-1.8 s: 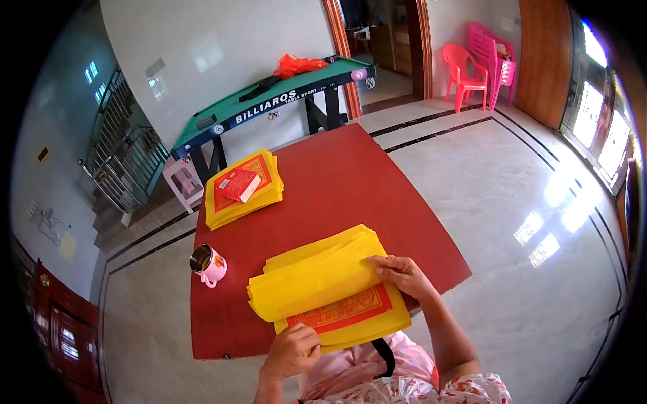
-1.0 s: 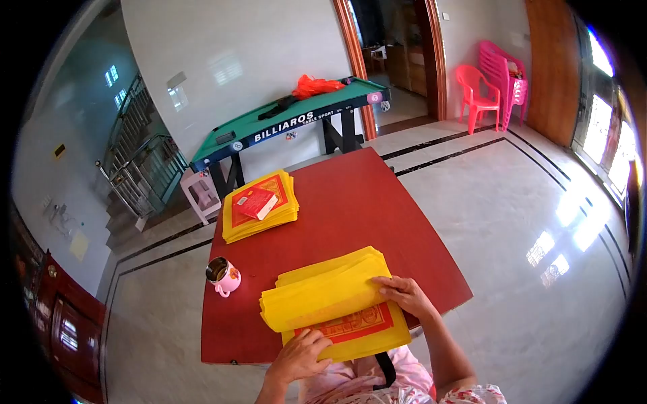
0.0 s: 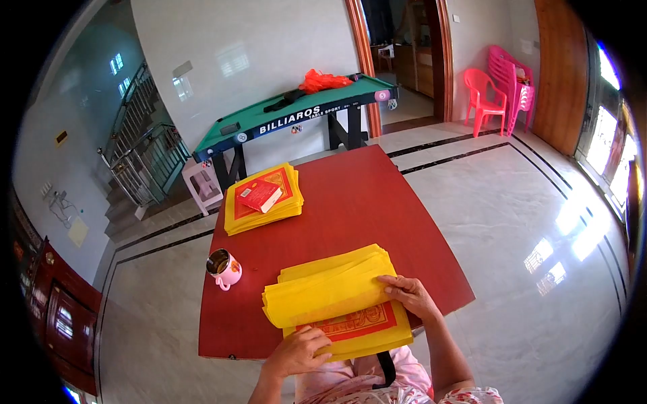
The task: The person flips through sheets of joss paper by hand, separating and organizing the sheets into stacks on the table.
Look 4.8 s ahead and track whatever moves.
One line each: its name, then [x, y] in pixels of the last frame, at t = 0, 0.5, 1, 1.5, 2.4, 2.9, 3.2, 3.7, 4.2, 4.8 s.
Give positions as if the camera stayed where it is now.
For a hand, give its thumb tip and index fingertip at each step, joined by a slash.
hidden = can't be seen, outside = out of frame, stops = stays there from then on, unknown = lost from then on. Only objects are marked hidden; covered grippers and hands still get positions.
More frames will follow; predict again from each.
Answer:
left hand: [329, 355]/[328, 345] [331, 357]/[328, 338] [311, 360]/[310, 337] [313, 362]/[311, 339] [309, 364]/[312, 343] [308, 364]/[314, 341] [308, 364]/[313, 341] [310, 361]/[312, 338] [310, 360]/[313, 336] [309, 354]/[311, 336]

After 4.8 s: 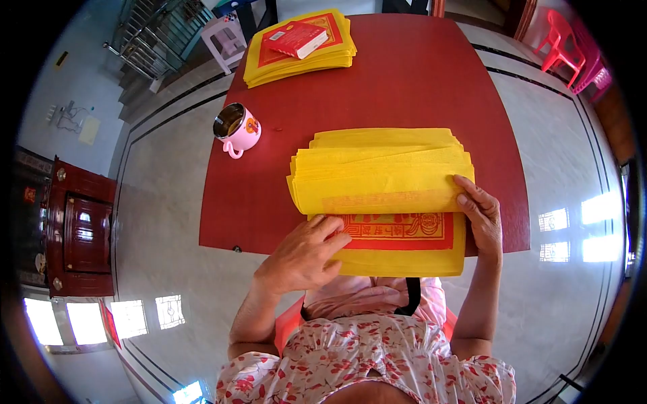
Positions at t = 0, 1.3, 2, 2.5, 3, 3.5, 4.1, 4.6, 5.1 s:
stack of yellow and red joss paper: [382, 200] [384, 200] [383, 200] [383, 200] [390, 197] [407, 203] [401, 201] stops
left hand: [337, 264]/[345, 239] [317, 239]/[315, 232] [341, 270]/[345, 246] [339, 264]/[342, 243] [315, 241]/[314, 234] [318, 208]/[308, 208] [320, 252]/[313, 244] [346, 279]/[347, 250] [345, 280]/[346, 251]
right hand: [459, 197]/[454, 180] [458, 199]/[469, 163] [457, 197]/[473, 162] [462, 196]/[468, 168] [457, 199]/[452, 180] [493, 193]/[458, 182] [463, 195]/[471, 160] [457, 198]/[450, 180] [460, 200]/[451, 181]

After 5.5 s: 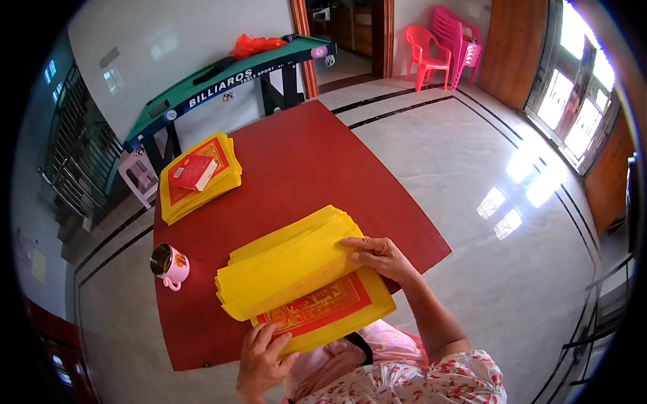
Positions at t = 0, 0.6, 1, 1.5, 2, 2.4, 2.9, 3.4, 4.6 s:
left hand: [295, 355]/[287, 336] [292, 353]/[285, 335] [292, 352]/[282, 334] [291, 351]/[285, 332] [292, 351]/[286, 332] [291, 352]/[285, 333] [291, 351]/[285, 333] [291, 352]/[284, 333] [266, 337]/[258, 331]

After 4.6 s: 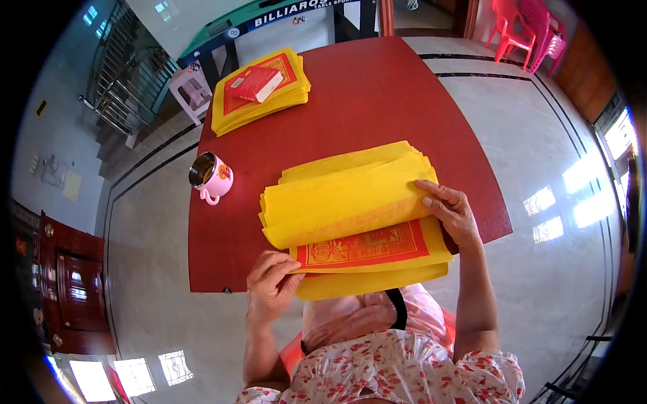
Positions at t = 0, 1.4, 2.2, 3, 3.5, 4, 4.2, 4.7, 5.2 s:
left hand: [303, 273]/[297, 264] [322, 297]/[323, 275] [322, 297]/[326, 272] [322, 296]/[327, 271] [319, 294]/[322, 269] [312, 285]/[308, 266] [297, 277]/[292, 264] [284, 261]/[280, 258] [280, 261]/[277, 258]
right hand: [426, 197]/[416, 184] [424, 200]/[420, 177] [425, 198]/[417, 183] [425, 197]/[417, 183] [425, 197]/[417, 183] [425, 198]/[417, 183] [426, 198]/[417, 183] [470, 186]/[418, 186] [422, 212]/[417, 189]

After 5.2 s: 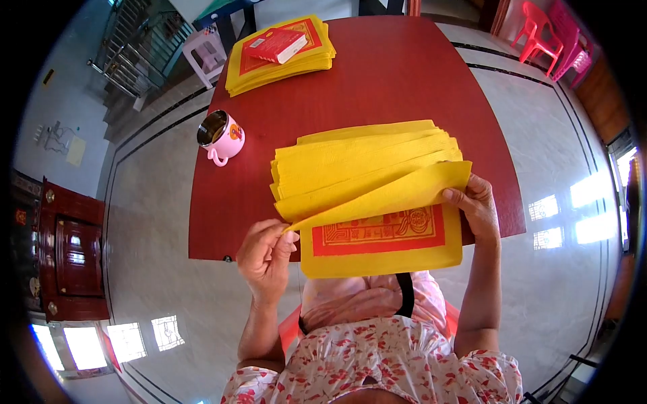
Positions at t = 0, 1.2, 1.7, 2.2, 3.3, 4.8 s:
left hand: [291, 232]/[288, 228] [330, 286]/[337, 252] [327, 282]/[335, 250] [317, 271]/[325, 248] [298, 233]/[293, 228] [331, 287]/[338, 258]

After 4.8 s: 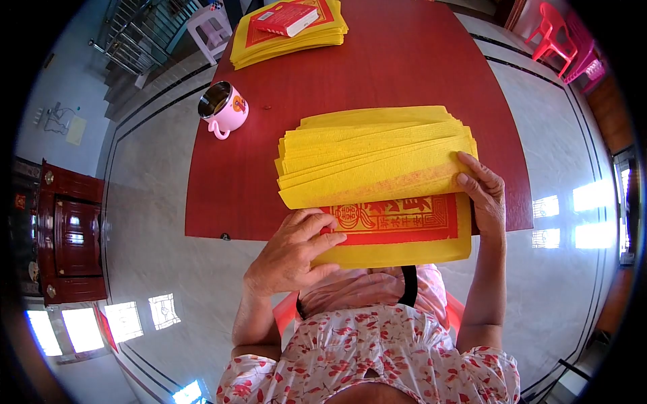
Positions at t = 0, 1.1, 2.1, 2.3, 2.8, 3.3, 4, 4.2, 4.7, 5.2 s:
left hand: [332, 269]/[342, 239] [330, 262]/[343, 237] [307, 228]/[304, 223] [306, 223]/[300, 219] [302, 213]/[297, 212] [328, 261]/[331, 240] [334, 269]/[342, 238] stops
right hand: [462, 177]/[460, 156] [462, 176]/[459, 156] [463, 176]/[458, 159] [474, 172]/[460, 159] [469, 180]/[458, 163] [462, 175]/[477, 135] stops

